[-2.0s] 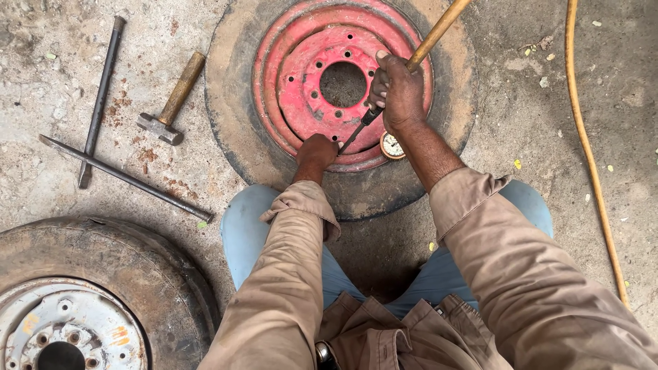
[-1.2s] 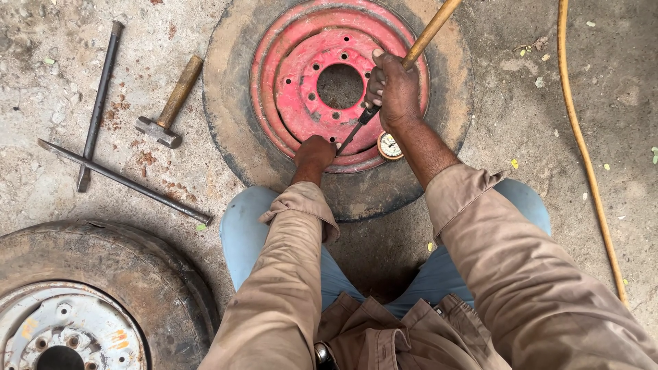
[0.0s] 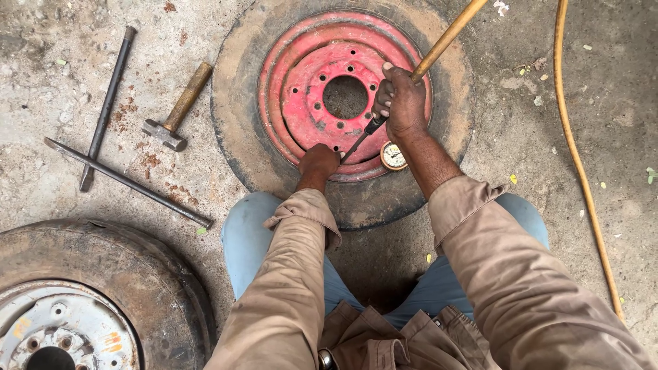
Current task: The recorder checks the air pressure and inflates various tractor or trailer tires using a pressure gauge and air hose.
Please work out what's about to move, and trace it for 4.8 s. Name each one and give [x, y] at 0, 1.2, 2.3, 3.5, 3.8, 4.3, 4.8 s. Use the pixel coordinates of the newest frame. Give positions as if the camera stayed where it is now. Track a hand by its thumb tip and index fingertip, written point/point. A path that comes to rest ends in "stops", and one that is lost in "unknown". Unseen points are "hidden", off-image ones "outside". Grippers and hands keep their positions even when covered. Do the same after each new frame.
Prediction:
right hand: [387, 65]/[397, 86] [383, 58]/[393, 82] [381, 55]/[392, 80] [378, 62]/[389, 86] [378, 65]/[389, 90] [376, 66]/[386, 90] [376, 71]/[390, 98]

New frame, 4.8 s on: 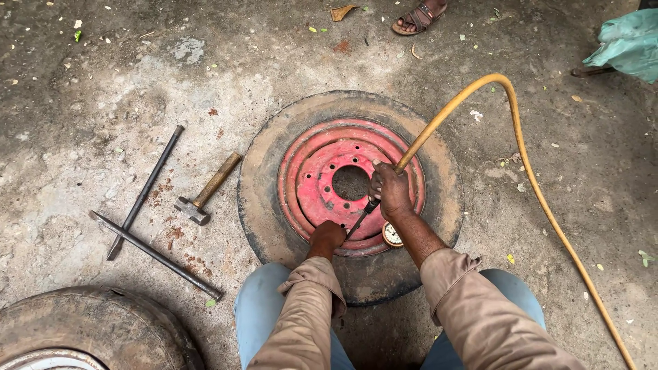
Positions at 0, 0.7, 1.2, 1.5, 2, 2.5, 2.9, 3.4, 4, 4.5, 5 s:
yellow air hose with metal inflator nozzle: [386, 187] [382, 189] [384, 191] [387, 188] [392, 185] [391, 190] [392, 189] [395, 190] [390, 196] [392, 198] [391, 203]
left hand: [345, 232]/[336, 236] [344, 236]/[337, 243] [346, 234]/[336, 240] [347, 231]/[336, 238] [347, 226]/[337, 244] stops
right hand: [375, 162]/[387, 182] [372, 162]/[382, 179] [373, 166]/[382, 184] [377, 165]/[381, 179] [390, 154]/[393, 171] [385, 159]/[391, 174] [385, 161]/[391, 174] [386, 163]/[394, 178] [379, 168]/[385, 182] stops

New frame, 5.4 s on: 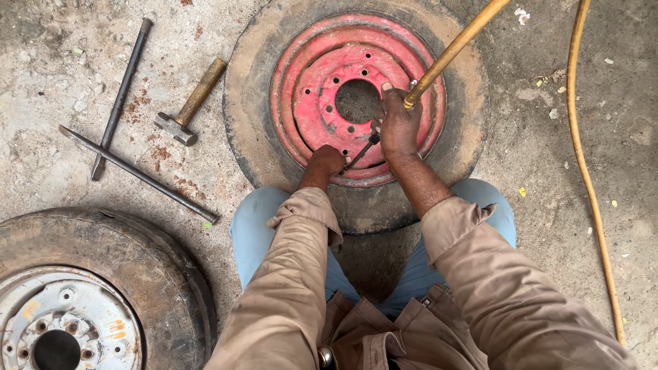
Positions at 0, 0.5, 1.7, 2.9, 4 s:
yellow air hose with metal inflator nozzle: [392, 120] [391, 128] [404, 116] [393, 110] [378, 111]
right hand: [387, 85]/[387, 103] [387, 93]/[389, 118] [402, 81]/[403, 101] [389, 75]/[391, 99] [371, 75]/[371, 100]

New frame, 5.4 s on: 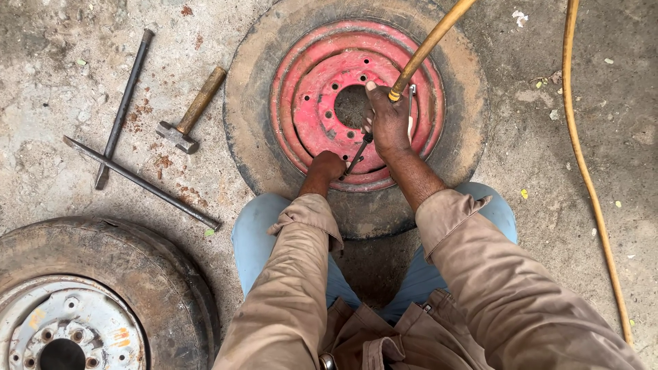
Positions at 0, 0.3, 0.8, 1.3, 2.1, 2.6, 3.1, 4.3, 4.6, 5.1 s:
yellow air hose with metal inflator nozzle: [381, 116] [384, 120] [383, 119] [381, 125] [382, 113] [335, 97] [336, 90] [328, 88] [328, 88] [330, 97]
round dial tire pressure gauge: [411, 139] [411, 139] [411, 139] [411, 139] [411, 139] [408, 169] [374, 71] [385, 110] [395, 96] [366, 77]
left hand: [349, 165]/[337, 173] [347, 165]/[337, 172] [345, 166]/[338, 173] [346, 165]/[339, 168] [346, 157]/[339, 165] [319, 136]/[313, 155] [337, 149]/[344, 148] [345, 156]/[338, 164] [345, 146]/[338, 159] [305, 151]/[307, 162]
right hand: [372, 83]/[378, 107] [368, 93]/[379, 120] [373, 86]/[378, 112] [369, 95]/[373, 117] [368, 79]/[369, 95] [404, 142]/[387, 134] [382, 112]/[392, 102] [355, 131]/[361, 127] [359, 119]/[366, 123] [342, 91]/[336, 95]

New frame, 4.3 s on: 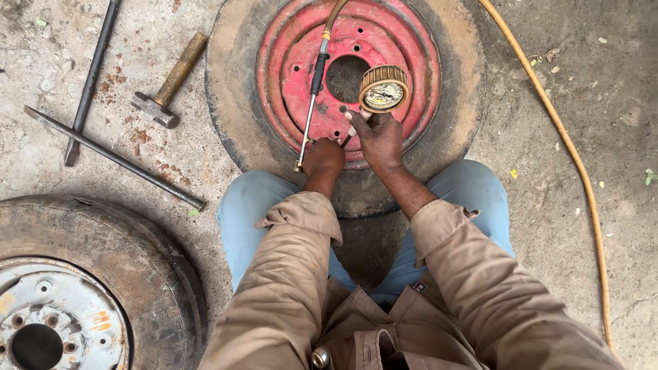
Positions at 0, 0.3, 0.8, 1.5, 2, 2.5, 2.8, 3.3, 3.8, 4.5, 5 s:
yellow air hose with metal inflator nozzle: [321, 64] [321, 64] [322, 76] [390, 107] [382, 114] [387, 115] [391, 124] [384, 133] [379, 142] [387, 143] [386, 137]
round dial tire pressure gauge: [382, 91] [394, 76] [356, 49] [426, 88] [410, 98] [420, 105] [435, 120] [426, 135] [421, 145] [432, 148] [432, 138]
left hand: [337, 139]/[330, 148] [338, 129]/[331, 143] [295, 135]/[297, 146] [330, 140]/[323, 144] [342, 141]/[323, 149] [339, 144]/[324, 148] stops
right hand: [350, 114]/[356, 110] [355, 101]/[362, 105] [335, 69]/[329, 74] [387, 106]/[398, 90] [373, 109]/[384, 96] [381, 113]/[390, 99] [389, 120]/[396, 110] [379, 132]/[385, 123] [375, 138]/[381, 129] [384, 141]/[390, 133] [382, 132]/[389, 125]

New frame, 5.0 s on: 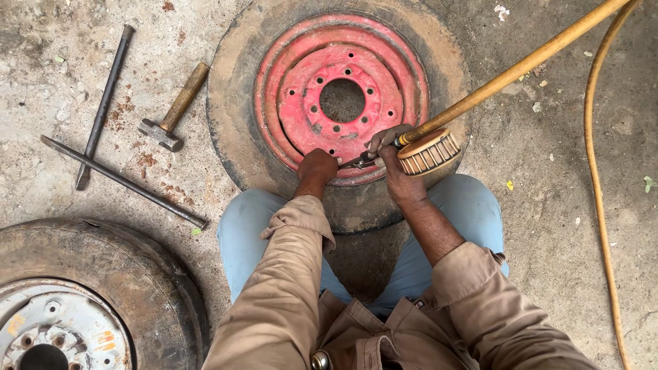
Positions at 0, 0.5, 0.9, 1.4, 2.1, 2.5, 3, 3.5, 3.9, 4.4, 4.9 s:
yellow air hose with metal inflator nozzle: [385, 149] [385, 145] [380, 146] [377, 146] [373, 148] [371, 149] [377, 150] [372, 143] [377, 135] [383, 133] [388, 128]
round dial tire pressure gauge: [428, 152] [430, 147] [423, 146] [419, 149] [409, 155] [406, 158] [416, 157] [410, 146] [418, 132] [427, 130] [432, 123]
right hand: [381, 145]/[387, 139] [381, 144]/[388, 137] [378, 145]/[382, 136] [373, 146]/[378, 139] [367, 148]/[371, 143] [364, 150]/[368, 145] [372, 149]/[378, 144] [368, 144]/[373, 137] [374, 136]/[378, 126] [382, 131]/[384, 124] [385, 128]/[389, 118]

